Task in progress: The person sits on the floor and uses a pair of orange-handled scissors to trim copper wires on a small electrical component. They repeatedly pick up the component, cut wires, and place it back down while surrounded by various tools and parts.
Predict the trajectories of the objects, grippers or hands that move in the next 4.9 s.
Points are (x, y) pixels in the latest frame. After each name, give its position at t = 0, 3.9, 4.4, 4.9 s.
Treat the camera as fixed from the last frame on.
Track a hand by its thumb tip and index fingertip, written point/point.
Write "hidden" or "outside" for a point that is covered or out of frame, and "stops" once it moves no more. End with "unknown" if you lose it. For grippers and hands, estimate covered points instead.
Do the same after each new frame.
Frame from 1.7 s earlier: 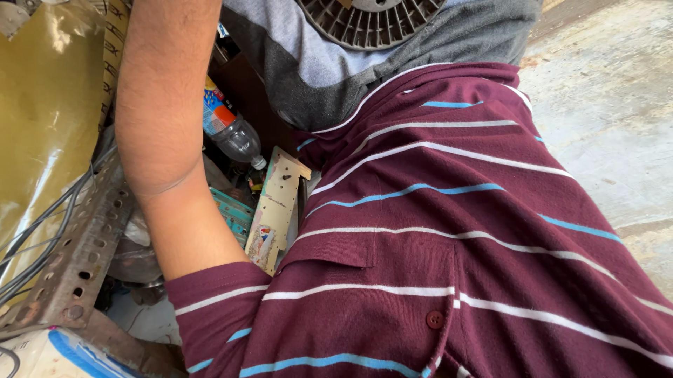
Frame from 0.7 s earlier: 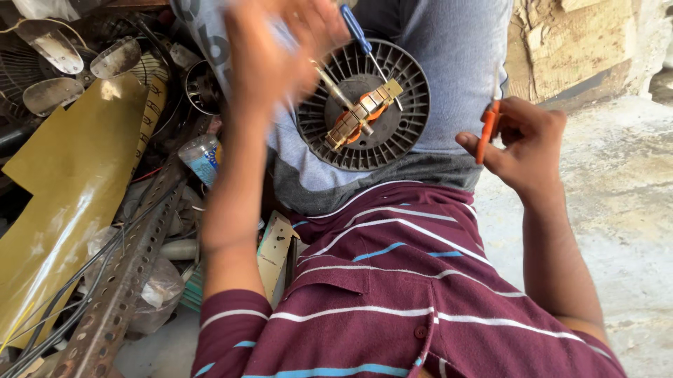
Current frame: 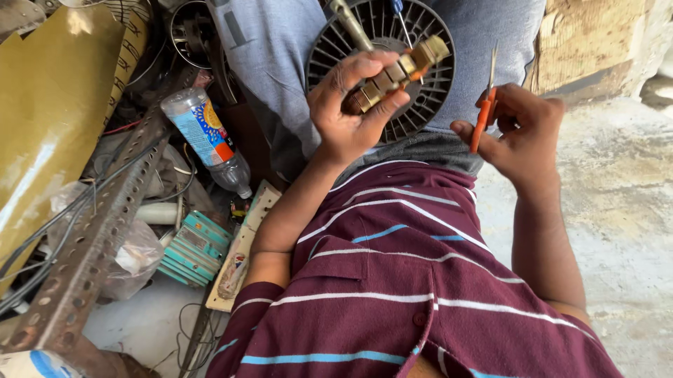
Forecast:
orange-handled scissors: (488, 102) (461, 56) (529, 93) (567, 67)
right hand: (455, 124)/(484, 117) (481, 82)/(495, 75) (491, 121)/(525, 111) (524, 89)/(552, 82)

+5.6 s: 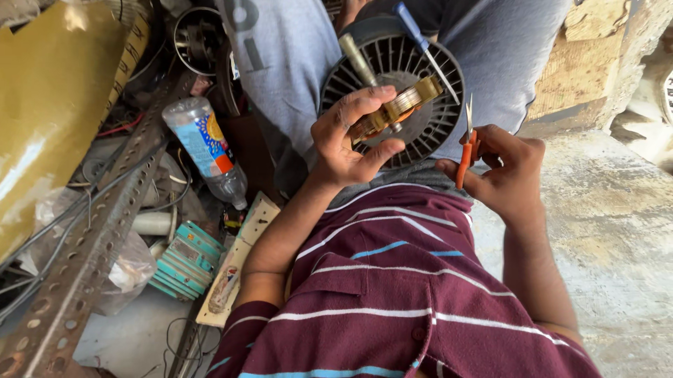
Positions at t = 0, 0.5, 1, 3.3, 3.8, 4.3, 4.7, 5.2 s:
orange-handled scissors: (469, 142) (426, 172) (435, 171) hidden (461, 161) (497, 169) (477, 161) (480, 162)
copper-wound motor stator with shaft: (395, 109) (411, 133) (419, 139) hidden (401, 183) (401, 183) (393, 149) (401, 148)
left hand: (397, 138)/(379, 103) (380, 149)/(390, 144) (399, 145)/(408, 134) unknown
right hand: (438, 161)/(466, 146) (423, 192)/(442, 180) (428, 195)/(450, 176) (423, 160)/(440, 149) (441, 188)/(471, 177) (462, 180)/(495, 168) (446, 180)/(473, 169) (447, 179)/(474, 170)

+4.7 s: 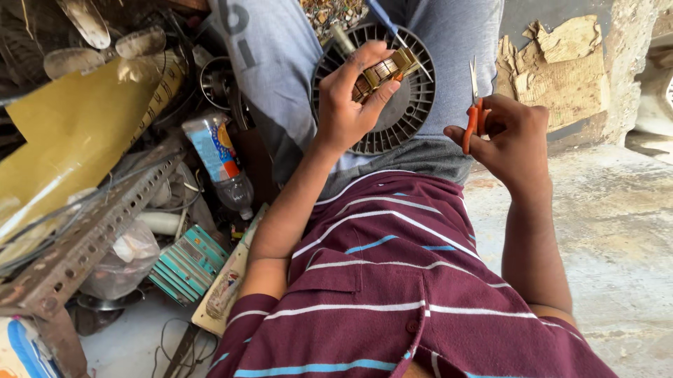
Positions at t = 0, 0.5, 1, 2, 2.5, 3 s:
orange-handled scissors: (474, 105) (477, 106) (462, 118) hidden hidden hidden
left hand: (398, 81)/(382, 44) (395, 87)/(368, 54) (394, 85)/(383, 48) unknown
right hand: (446, 130)/(473, 116) (447, 128)/(474, 118) (437, 141)/(464, 130) (442, 103)/(452, 115) unknown

